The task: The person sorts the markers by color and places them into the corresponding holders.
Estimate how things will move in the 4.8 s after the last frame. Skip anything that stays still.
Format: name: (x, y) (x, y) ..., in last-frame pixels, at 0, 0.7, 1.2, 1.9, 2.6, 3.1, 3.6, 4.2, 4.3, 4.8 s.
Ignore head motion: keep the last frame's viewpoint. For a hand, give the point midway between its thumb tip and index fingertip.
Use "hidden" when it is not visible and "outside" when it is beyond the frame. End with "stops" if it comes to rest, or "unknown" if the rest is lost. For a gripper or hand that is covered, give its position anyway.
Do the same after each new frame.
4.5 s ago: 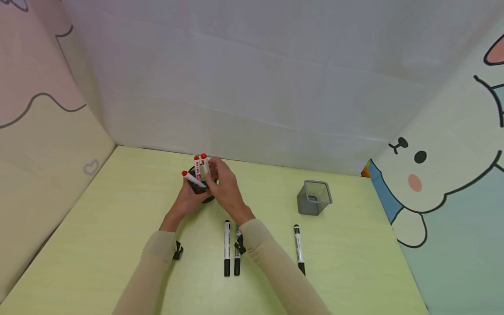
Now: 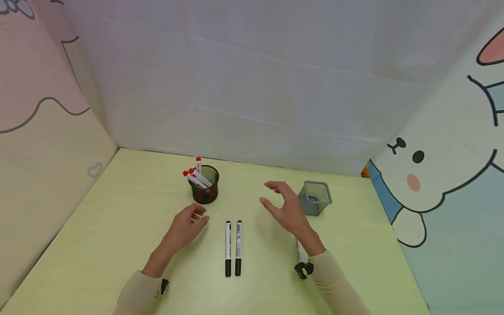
white marker with black cap: (228, 249) (228, 249) (228, 249) (228, 249) (228, 249) (228, 249) (228, 249) (229, 246) (229, 245) (237, 240)
left hand: (205, 215) (215, 227) (223, 233) (227, 235) (229, 238) (229, 238) (229, 237) (230, 235) (230, 234) (237, 228)
right hand: (262, 193) (287, 187) (307, 186) (328, 186) (324, 193) (319, 194) (316, 194) stops

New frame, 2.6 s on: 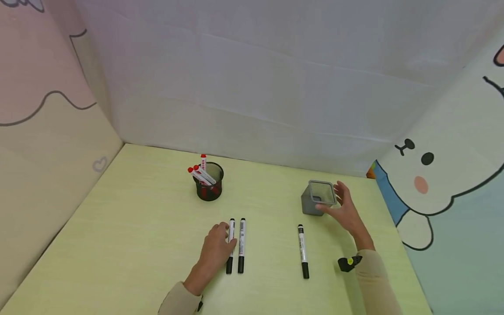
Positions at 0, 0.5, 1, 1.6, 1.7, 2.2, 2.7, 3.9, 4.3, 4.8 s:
white marker with black cap: (231, 246) (231, 246) (231, 246) (232, 243) (232, 243) (240, 237) (251, 227) (273, 204) (281, 198) (289, 189)
left hand: (232, 235) (231, 235) (232, 235) (233, 232) (233, 231) (240, 226) (251, 215) (271, 196) (278, 191) (286, 182)
right hand: (328, 193) (323, 194) (320, 194) stops

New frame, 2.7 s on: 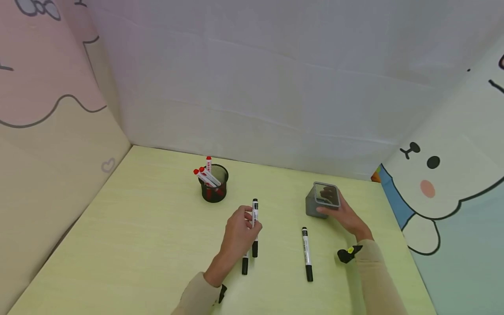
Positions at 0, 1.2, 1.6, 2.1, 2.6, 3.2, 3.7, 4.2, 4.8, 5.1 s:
white marker with black cap: (255, 228) (277, 206) (285, 200) (293, 191) (301, 183) (311, 179) (316, 186) (319, 193) stops
left hand: (255, 216) (275, 197) (282, 193) (290, 184) (297, 177) (308, 174) (315, 182) (317, 190) stops

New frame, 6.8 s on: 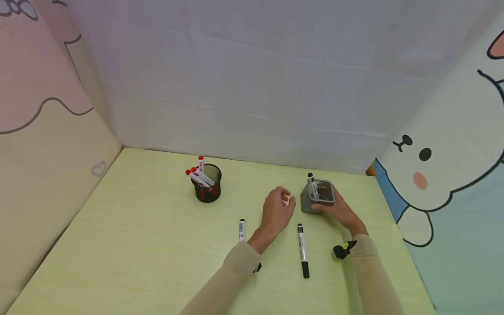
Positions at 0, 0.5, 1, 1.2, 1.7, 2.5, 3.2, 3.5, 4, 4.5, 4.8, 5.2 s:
white marker with black cap: (242, 242) (242, 242) (242, 242) (242, 242) (242, 242) (241, 246) (240, 246) (241, 244) (245, 241) (250, 238) (255, 235) (262, 231)
left hand: (291, 197) (280, 204) (269, 209) (265, 210) (254, 216) (241, 229) (240, 230) (242, 230) (245, 227) (249, 223) (252, 220) (257, 216)

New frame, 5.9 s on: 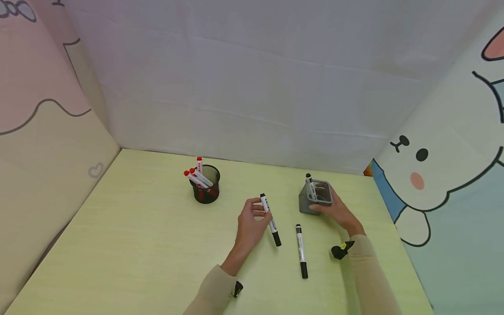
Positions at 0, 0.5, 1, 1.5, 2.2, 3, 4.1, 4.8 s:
white marker with black cap: (270, 220) (277, 209) (284, 198) (290, 187) (300, 178) (307, 180) (312, 192) (313, 192)
left hand: (266, 207) (272, 197) (278, 188) (284, 178) (295, 170) (303, 173) (309, 184) (306, 184)

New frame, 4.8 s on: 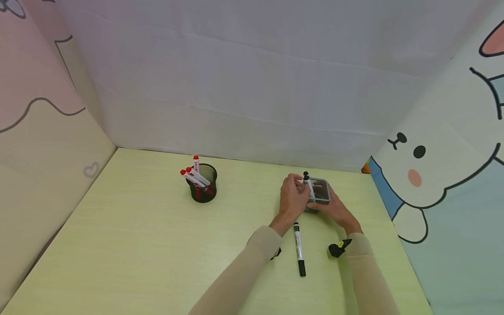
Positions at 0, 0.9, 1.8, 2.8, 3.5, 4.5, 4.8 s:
white marker with black cap: (299, 249) (299, 249) (299, 249) (300, 249) (298, 249) (296, 246) (297, 239)
left hand: (303, 183) (298, 193) (296, 219) (295, 232) (296, 234) (297, 230) (297, 222)

